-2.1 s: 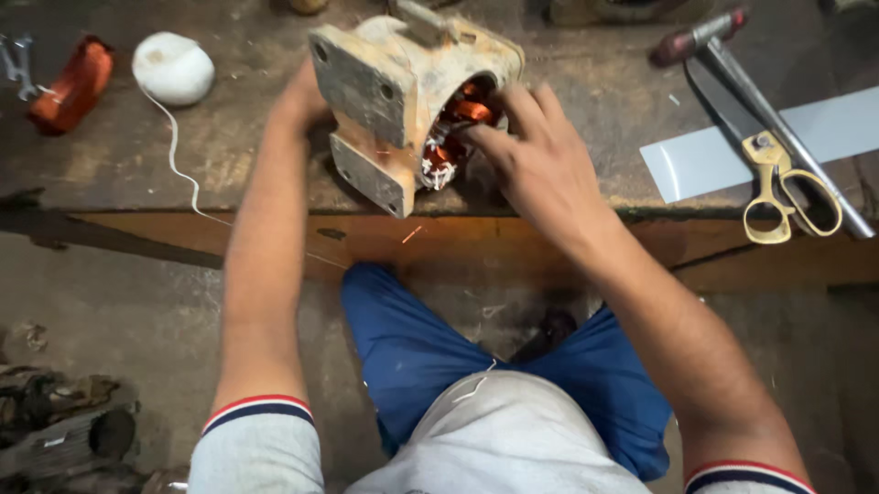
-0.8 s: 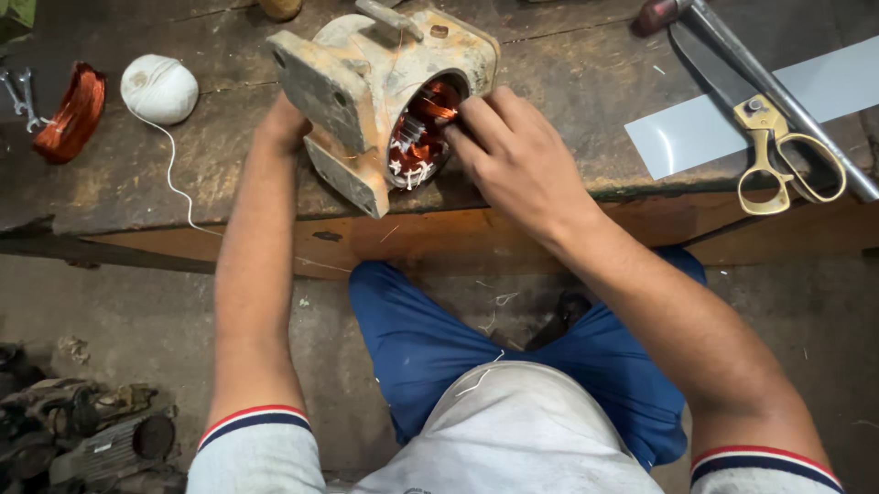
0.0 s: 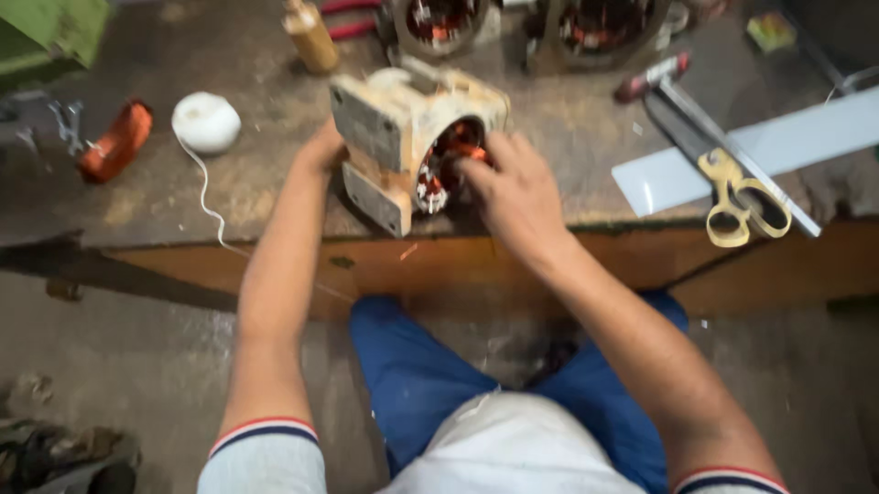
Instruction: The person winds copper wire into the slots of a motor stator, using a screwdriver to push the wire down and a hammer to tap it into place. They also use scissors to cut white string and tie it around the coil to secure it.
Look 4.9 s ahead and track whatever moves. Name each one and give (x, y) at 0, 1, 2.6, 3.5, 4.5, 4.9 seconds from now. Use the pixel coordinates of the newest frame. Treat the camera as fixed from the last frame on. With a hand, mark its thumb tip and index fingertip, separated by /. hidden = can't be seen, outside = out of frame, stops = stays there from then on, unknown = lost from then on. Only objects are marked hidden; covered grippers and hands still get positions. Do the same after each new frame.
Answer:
motor stator housing with copper windings: (416, 144) (435, 147) (435, 139) (430, 129) (417, 126) (419, 121)
left hand: (380, 115)/(391, 109) (398, 125)/(408, 107) (393, 127)/(403, 101) (372, 98)/(390, 96) (377, 107)/(383, 92) (374, 100)/(391, 97)
right hand: (478, 183)/(464, 166) (484, 183)/(465, 166) (837, 330)/(867, 344) (527, 356)/(515, 330) (540, 379)/(518, 330) (567, 390)/(519, 325)

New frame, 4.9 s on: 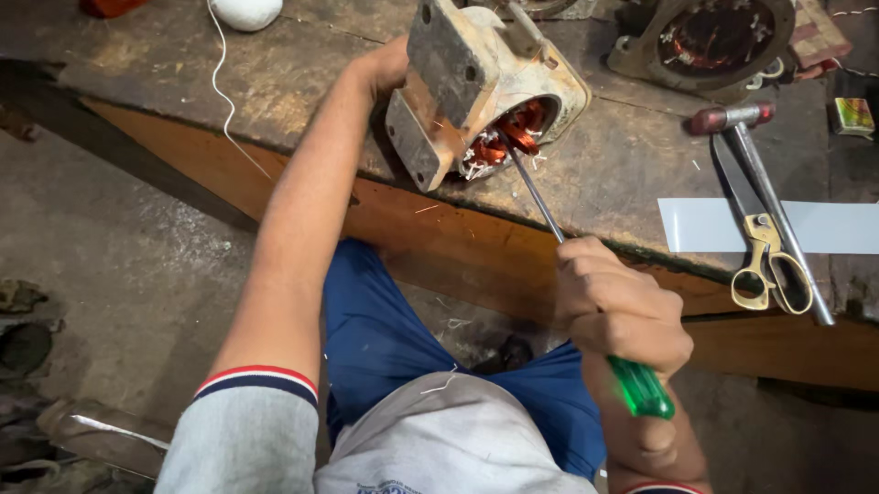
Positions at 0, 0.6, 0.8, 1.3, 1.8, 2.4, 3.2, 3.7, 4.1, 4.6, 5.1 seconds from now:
motor stator housing with copper windings: (483, 91) (482, 102) (485, 103) (485, 102) (484, 104) (492, 104) (487, 100) (495, 99) (495, 104) (496, 116) (496, 113)
green-handled screwdriver: (593, 295) (634, 336) (625, 301) (647, 259) (637, 259) (639, 276) (776, 255) (659, 142) stops
left hand: (449, 50)/(463, 54) (444, 75)/(458, 62) (439, 94)/(462, 71) (445, 73)/(460, 54) (441, 73)/(456, 63) (445, 85)/(460, 68) (455, 88)/(475, 60) (460, 66)/(478, 39) (466, 54)/(478, 41) (477, 56)/(492, 52) (471, 41)/(488, 29)
right hand: (674, 438)/(582, 342) (684, 442)/(635, 384) (737, 446)/(625, 345) (804, 384)/(678, 314) (767, 376)/(648, 303) (774, 411)/(656, 326) (853, 302)/(779, 287) (513, 220)/(494, 189) (536, 190)/(507, 144) (530, 191)/(512, 158) (549, 207)/(523, 165)

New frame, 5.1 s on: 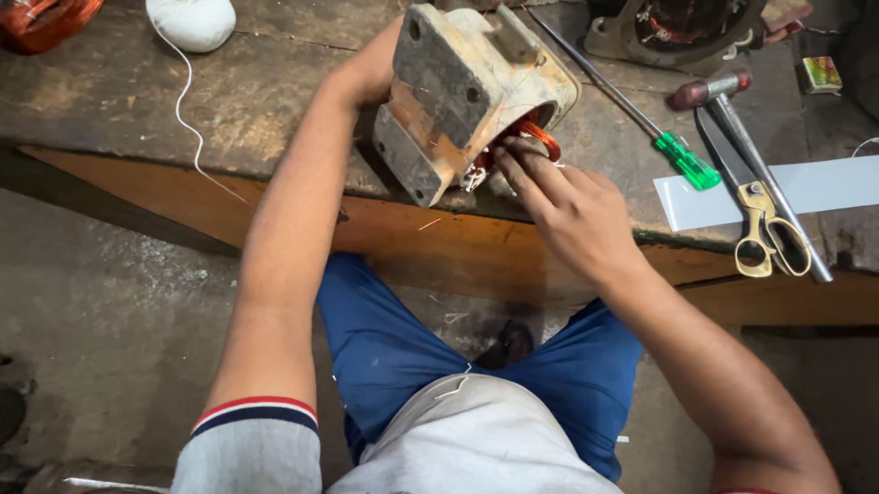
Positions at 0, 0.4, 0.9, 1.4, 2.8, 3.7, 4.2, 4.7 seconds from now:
brass-handled scissors: (757, 200) (757, 200) (757, 200) (751, 190) (623, 251) (666, 180) (679, 178) (679, 178)
long white insulation sheet: (788, 189) (788, 189) (788, 189) (788, 189) (781, 206) (766, 206) stops
small white insulation piece: hidden hidden hidden hidden hidden (571, 276) (501, 280) (511, 203)
left hand: (435, 26)/(451, 10) (428, 21)/(448, 12) (437, 62)/(447, 17) (553, 397)/(566, 386) (653, 173)/(659, 131) (548, 275)/(552, 252) (493, 270)/(493, 264) (346, 137)/(362, 135)
right hand: (541, 194)/(509, 155) (522, 177)/(500, 132) (498, 184)/(494, 146) (726, 244)/(749, 220) (613, 282)/(596, 290) (650, 242)/(666, 217) (519, 284)/(521, 271) (526, 216)/(527, 210)

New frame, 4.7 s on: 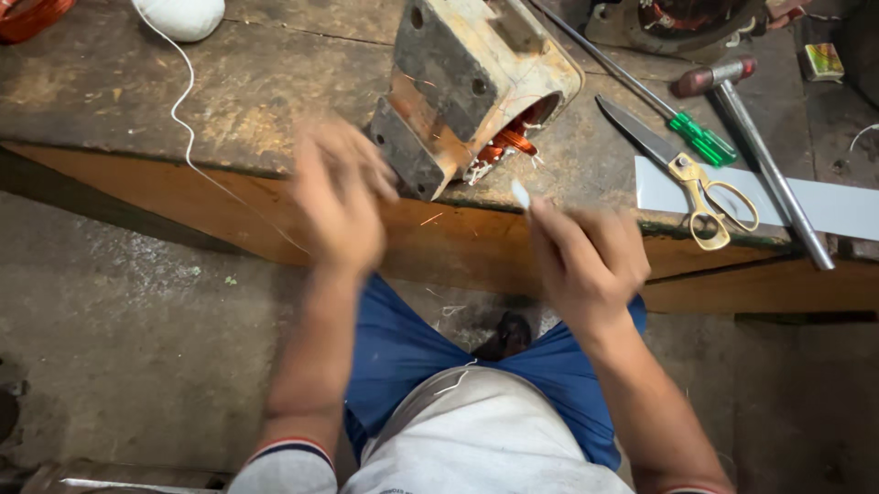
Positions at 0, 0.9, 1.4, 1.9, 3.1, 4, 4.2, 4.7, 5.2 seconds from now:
motor stator housing with copper windings: (472, 92) (479, 87) (482, 89) (483, 78) (490, 95) (501, 89) (520, 81) (522, 104) (520, 99)
left hand: (354, 128)/(370, 125) (445, 56)/(452, 35) (436, 54)/(448, 33) (432, 45)/(446, 10) (460, 192)/(396, 82) (589, 50)/(534, 28) (587, 46)/(537, 31) (627, 58)/(581, 50) unknown
right hand: (535, 208)/(537, 201) (523, 137)/(533, 123) (532, 139)/(536, 117) (516, 140)/(523, 126) (598, 150)/(601, 120) (639, 142)/(644, 122) (638, 152)/(650, 124) (644, 142)/(647, 125) (656, 142)/(676, 121)

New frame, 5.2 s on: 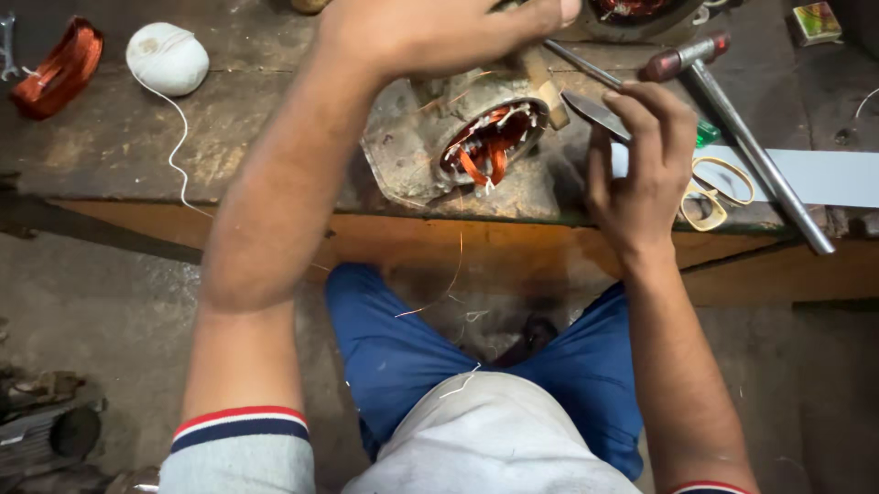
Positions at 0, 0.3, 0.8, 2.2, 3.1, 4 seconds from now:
right hand: (604, 127)/(615, 103) (585, 170)/(587, 139) (515, 146)/(498, 126) (512, 176)/(504, 155) (508, 176)/(510, 149) (516, 160)/(498, 143)

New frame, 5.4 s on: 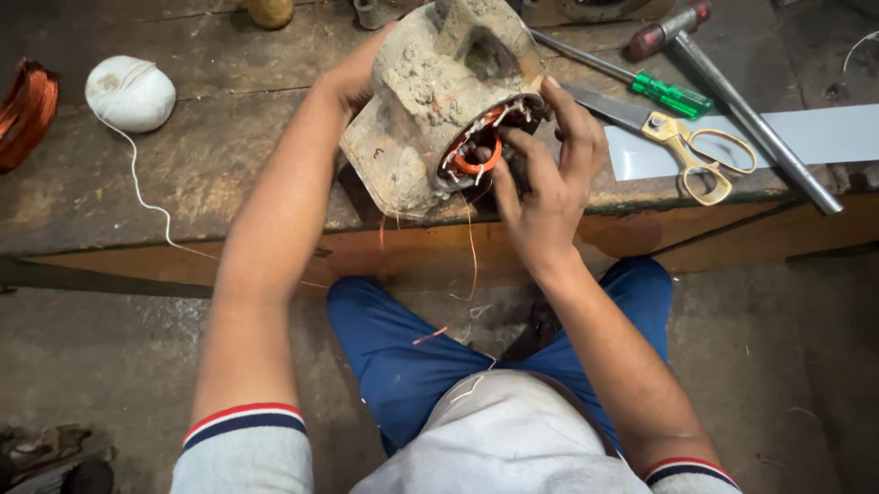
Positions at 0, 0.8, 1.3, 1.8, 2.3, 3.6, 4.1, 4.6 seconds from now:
left hand: (432, 62)/(447, 35) (431, 76)/(448, 40) (429, 83)/(445, 33) (438, 78)/(451, 38) (439, 96)/(460, 46) (430, 79)/(441, 25) (431, 99)/(450, 50) (430, 84)/(446, 46)
right hand: (500, 158)/(508, 136) (491, 181)/(484, 147) (497, 184)/(496, 148) (495, 184)/(494, 151) (501, 176)/(499, 141) (506, 172)/(495, 157) (508, 186)/(495, 147) (509, 166)/(495, 156)

